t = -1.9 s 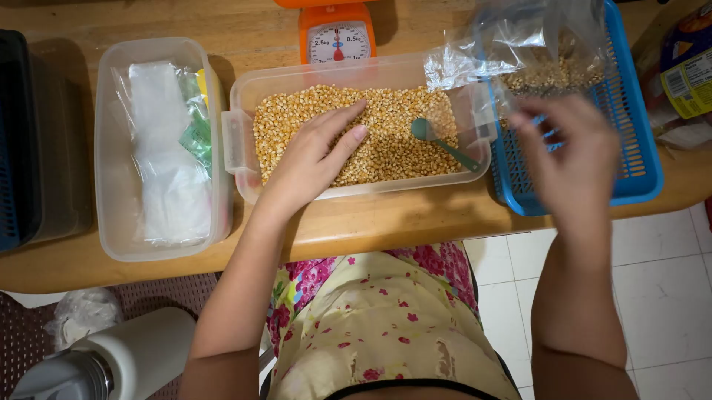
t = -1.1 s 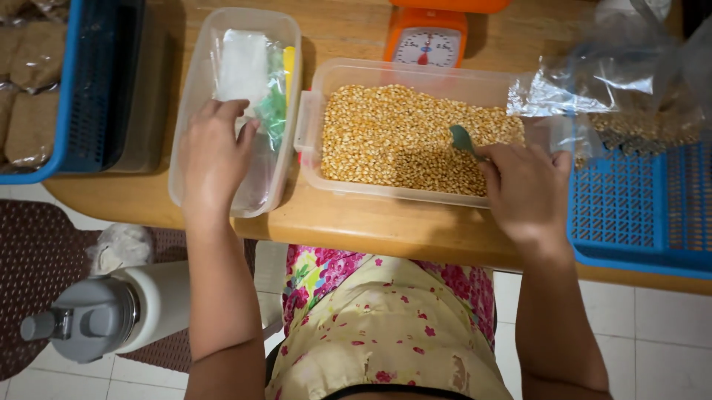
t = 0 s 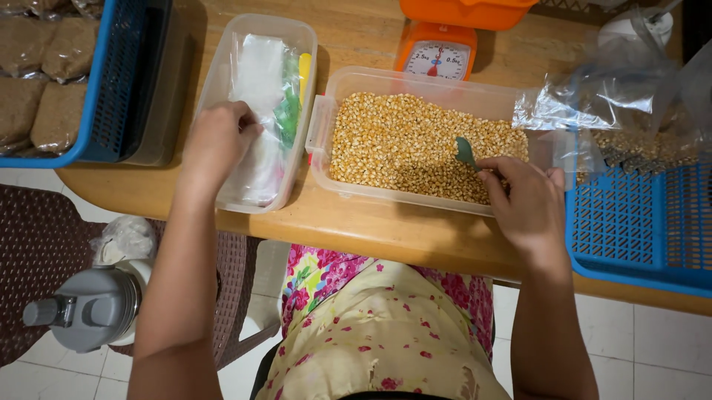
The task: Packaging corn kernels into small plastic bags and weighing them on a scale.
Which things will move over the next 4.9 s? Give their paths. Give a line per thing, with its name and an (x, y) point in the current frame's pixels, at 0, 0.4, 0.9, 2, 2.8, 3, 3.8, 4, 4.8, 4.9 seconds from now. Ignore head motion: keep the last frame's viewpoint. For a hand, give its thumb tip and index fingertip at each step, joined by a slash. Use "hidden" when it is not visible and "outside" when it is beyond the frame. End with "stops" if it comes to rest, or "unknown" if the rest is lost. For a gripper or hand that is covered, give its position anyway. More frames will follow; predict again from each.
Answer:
small clear plastic bag: (254, 150) (232, 130) (232, 134) (262, 127) (406, 163) (407, 167) (391, 148) (390, 145) (405, 138) (405, 137)
left hand: (258, 130)/(253, 127) (202, 95)/(202, 98) (220, 78)/(213, 80) (242, 96)/(275, 64) (340, 199)/(337, 172) (328, 174)/(323, 168) (461, 173)/(450, 153) (455, 164)/(441, 146) (429, 135)/(418, 142) (438, 139)/(419, 138)
right hand: (481, 174)/(475, 168) (484, 172)/(478, 166) (479, 173)/(483, 161) (442, 198)/(450, 169) (484, 151)/(481, 139) (506, 149)/(504, 135) (452, 143)/(456, 146) (452, 140)/(445, 144) (442, 139)/(438, 146) (441, 137)/(437, 147)

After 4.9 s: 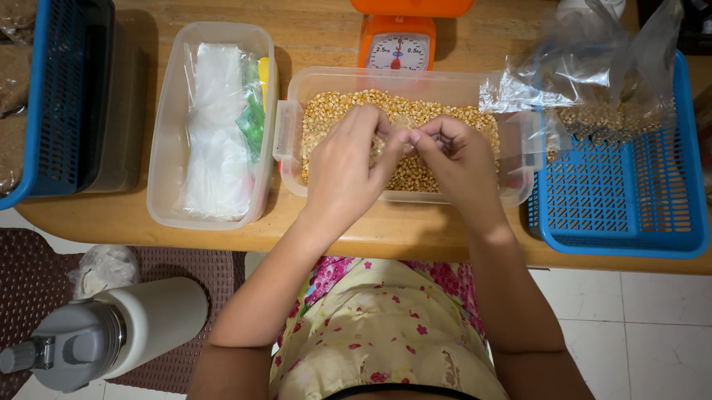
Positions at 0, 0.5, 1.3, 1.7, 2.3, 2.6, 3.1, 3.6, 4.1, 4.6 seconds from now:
small green plastic spoon: hidden hidden hidden hidden hidden (453, 154) (457, 143) (438, 153) (439, 153) (435, 147)
small clear plastic bag: (373, 136) (367, 138) (384, 131) (385, 131) (302, 118) (233, 63) (327, 115) (334, 119) stops
left hand: (404, 135)/(387, 135) (385, 132)/(380, 138) (394, 143)/(389, 151) (388, 141)/(388, 141) (266, 95)/(270, 101) (190, 21)/(199, 28) (377, 131)/(379, 131) (391, 131)/(389, 131) stops
right hand: (409, 132)/(408, 141) (403, 145)/(402, 154) (404, 148)/(406, 154) (398, 151)/(403, 153) (436, 129)/(430, 127) (446, 165)/(455, 160) (461, 154)/(464, 147) (439, 155)/(434, 152) (441, 158)/(438, 152) (437, 154)/(438, 143)

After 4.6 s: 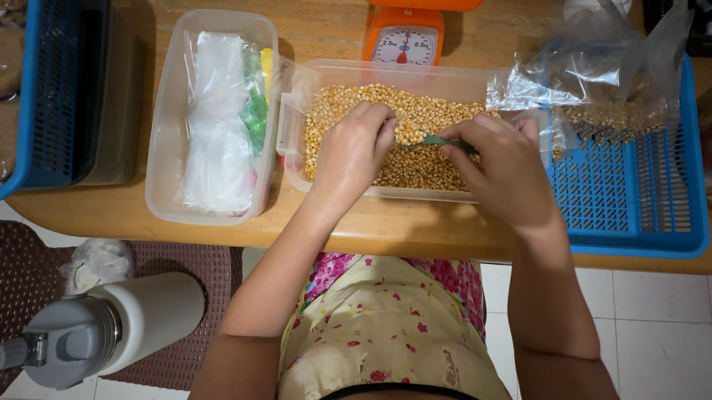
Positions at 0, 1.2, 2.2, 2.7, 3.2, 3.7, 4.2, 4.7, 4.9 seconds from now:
small green plastic spoon: (444, 142) (471, 126) (439, 137) (455, 136) (438, 139) (428, 131) (473, 148) (436, 133) (441, 134)
right hand: (442, 150)/(443, 139) (469, 125)/(476, 121) (435, 142)/(433, 135) (467, 150)/(457, 131) (444, 146)/(438, 134) (450, 129)/(444, 140) (481, 154)/(487, 150) (435, 138)/(433, 136) (442, 141)/(438, 134)

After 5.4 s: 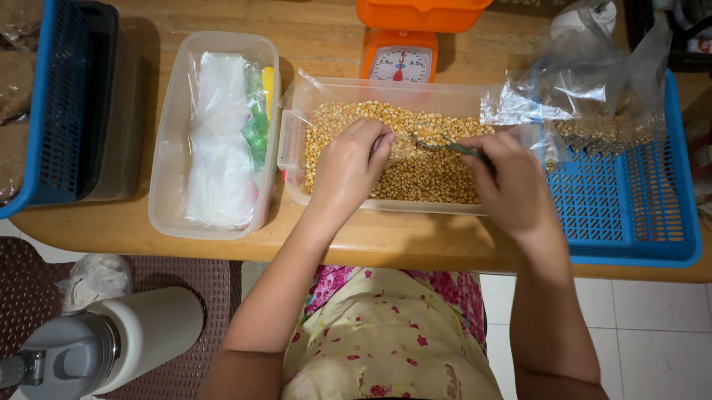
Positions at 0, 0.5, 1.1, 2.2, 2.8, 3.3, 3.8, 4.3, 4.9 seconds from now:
small green plastic spoon: (454, 148) (442, 157) (421, 144) (447, 148) (442, 142) (450, 154) (430, 152) (425, 145) (475, 151)
right hand: (465, 156)/(459, 141) (451, 166)/(441, 153) (437, 139)/(438, 152) (453, 156)/(453, 150) (450, 149)/(444, 140) (467, 171)/(457, 152) (439, 152)/(435, 149) (457, 155)/(440, 151) (488, 154)/(484, 150)

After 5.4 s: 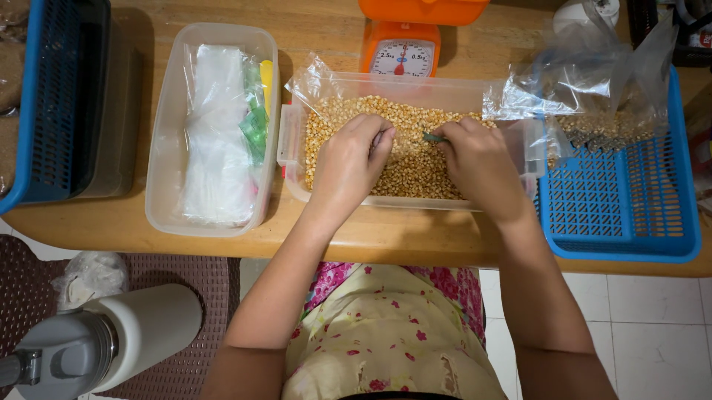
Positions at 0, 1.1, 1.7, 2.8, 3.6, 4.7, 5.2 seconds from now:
small green plastic spoon: (437, 138) (434, 149) (412, 152) (439, 144) (458, 148) (442, 134) (472, 139)
right hand: (440, 144)/(436, 138) (445, 155)/(436, 145) (430, 151)/(431, 157) (444, 148)/(440, 145) (473, 162)/(464, 146) (462, 127)/(458, 140) (487, 142)/(482, 137)

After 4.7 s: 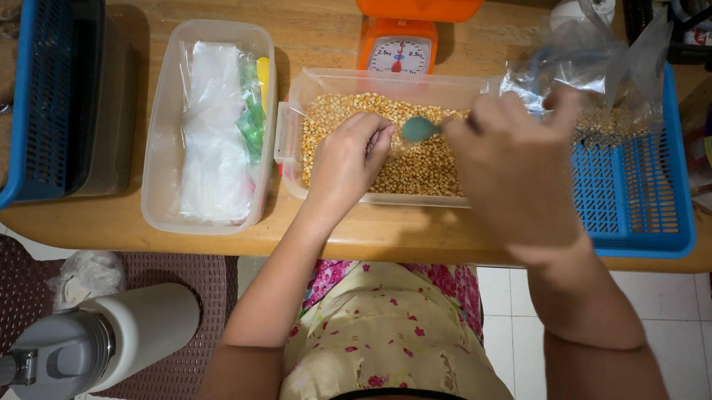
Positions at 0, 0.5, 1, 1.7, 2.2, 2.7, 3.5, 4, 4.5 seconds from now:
small green plastic spoon: (439, 129) (470, 135) (436, 134) (448, 151) (418, 140) (468, 131) (468, 158) stops
small clear plastic bag: (337, 111) (339, 110) (340, 110) (338, 110) (338, 111) (338, 111) (423, 104) (439, 77) outside
right hand: (460, 122)/(455, 135) (485, 138)/(479, 133) (438, 140)/(436, 134) (467, 165)/(452, 149) (441, 137)/(434, 143) (487, 123)/(484, 132) (408, 163)/(407, 94) (462, 10)/(447, 42) outside

